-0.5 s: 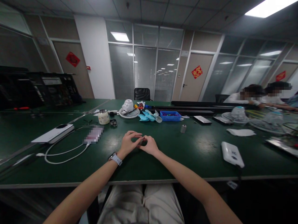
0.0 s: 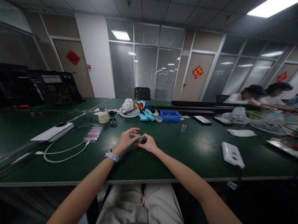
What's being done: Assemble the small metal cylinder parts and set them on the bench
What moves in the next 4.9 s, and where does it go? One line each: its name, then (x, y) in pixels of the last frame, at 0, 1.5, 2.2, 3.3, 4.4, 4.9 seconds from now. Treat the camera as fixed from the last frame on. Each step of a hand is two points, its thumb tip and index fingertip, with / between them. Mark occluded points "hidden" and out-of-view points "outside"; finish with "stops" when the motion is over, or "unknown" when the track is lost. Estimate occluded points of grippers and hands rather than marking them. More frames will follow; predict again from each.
small metal cylinder: (142, 139) (145, 137) hidden (189, 132) stops
left hand: (140, 137)/(139, 130) (126, 134)/(129, 137) stops
right hand: (136, 145)/(140, 140) (143, 142)/(146, 137) (185, 129)/(196, 124) (162, 126)/(161, 126) (191, 129)/(190, 127) (191, 129)/(190, 127)

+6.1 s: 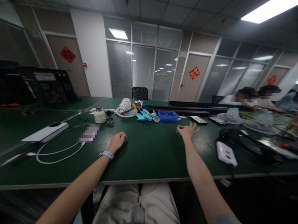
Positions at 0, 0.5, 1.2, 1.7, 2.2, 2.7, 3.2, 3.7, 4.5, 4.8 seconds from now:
small metal cylinder: (180, 129) (143, 137) (146, 137) (170, 129) (179, 129) stops
left hand: (124, 135)/(126, 138) (138, 135)/(136, 129) (133, 140)/(128, 128) (133, 137)/(125, 126) (128, 131)/(122, 126) (123, 128)/(120, 129) (125, 129)/(122, 130) stops
right hand: (178, 127)/(182, 128) (138, 139)/(141, 137) (143, 142)/(147, 138) (167, 129)/(172, 128) (170, 129)/(178, 123) (131, 140)/(132, 139) (182, 125)/(182, 124) stops

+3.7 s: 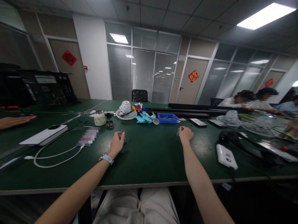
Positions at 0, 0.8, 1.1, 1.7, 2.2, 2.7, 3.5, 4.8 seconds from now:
small metal cylinder: hidden hidden hidden (181, 136) (141, 140) stops
left hand: (124, 132)/(122, 133) (125, 133)/(122, 133) (125, 133)/(122, 134) (125, 134)/(123, 134) (136, 138)/(135, 133) (135, 135)/(131, 131) (133, 142)/(131, 138) (134, 141)/(131, 137)
right hand: (181, 128)/(181, 128) (182, 128)/(182, 128) (181, 128)/(182, 128) (178, 138)/(178, 135) (136, 145)/(136, 138) (133, 146)/(134, 140) (135, 146)/(138, 140) (136, 146)/(138, 141)

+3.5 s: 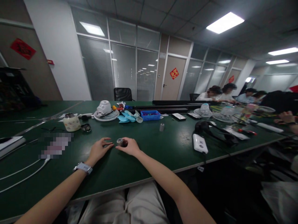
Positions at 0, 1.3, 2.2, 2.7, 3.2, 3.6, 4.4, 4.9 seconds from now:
small metal cylinder: (121, 142) (122, 131) (157, 133) stops
tiny dark metal insert: hidden hidden hidden (112, 145) (109, 145) (164, 123) hidden hidden
left hand: (114, 144)/(111, 140) (115, 143)/(112, 139) (115, 145)/(112, 139) (106, 134)/(108, 139) stops
right hand: (116, 148)/(119, 141) (117, 147)/(120, 142) (159, 135)/(159, 133) (159, 125)/(164, 122) (110, 145)/(113, 143) (164, 122)/(166, 122) (167, 128)/(169, 127) (166, 128)/(173, 120)

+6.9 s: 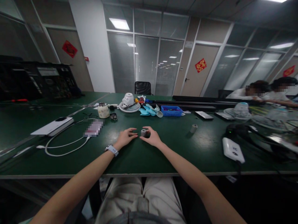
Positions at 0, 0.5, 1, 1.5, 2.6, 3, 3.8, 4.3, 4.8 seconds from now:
small metal cylinder: (194, 128) (194, 128) (194, 128) (194, 128) hidden hidden (158, 127) (141, 134) (140, 133)
small metal cylinder: (144, 133) (171, 124) (177, 124) (185, 124) stops
left hand: (138, 136)/(137, 130) (138, 134)/(137, 130) (132, 127)/(133, 128) (128, 129)/(132, 132) (129, 130)/(132, 133) (130, 130)/(133, 133) (135, 131)/(137, 130) (139, 130)/(140, 128) (138, 126)/(138, 124)
right hand: (141, 138)/(143, 129) (167, 126)/(170, 124) (176, 124)/(186, 118) (134, 137)/(134, 135) (188, 120)/(186, 117) (187, 120)/(189, 117) (154, 132)/(156, 126) (137, 139)/(138, 131) (137, 138)/(138, 132)

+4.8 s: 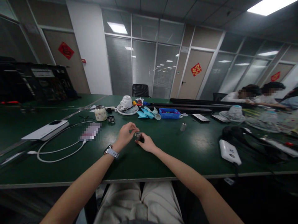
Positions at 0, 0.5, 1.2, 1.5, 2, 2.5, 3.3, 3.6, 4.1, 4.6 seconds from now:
small metal cylinder: (138, 136) (152, 133) (180, 133) (193, 132) stops
small metal cylinder: (183, 127) (183, 127) (183, 127) (183, 127) (183, 127) (183, 127) (183, 127) (174, 129) (159, 132) (143, 135)
left hand: (136, 129)/(136, 127) (132, 137)/(132, 131) (134, 137)/(133, 133) (129, 129)/(130, 130) (128, 129)/(128, 130) (128, 129)/(128, 131) (129, 130)/(128, 131) (129, 130)/(129, 131) (129, 131)/(129, 132) (139, 134)/(138, 129)
right hand: (136, 142)/(136, 135) (151, 139)/(151, 134) (183, 126)/(195, 120) (136, 138)/(135, 132) (167, 122)/(167, 122) (195, 127)/(195, 128) (195, 128)/(196, 128) (181, 123)/(187, 118) (178, 127)/(179, 122) (139, 139)/(142, 124)

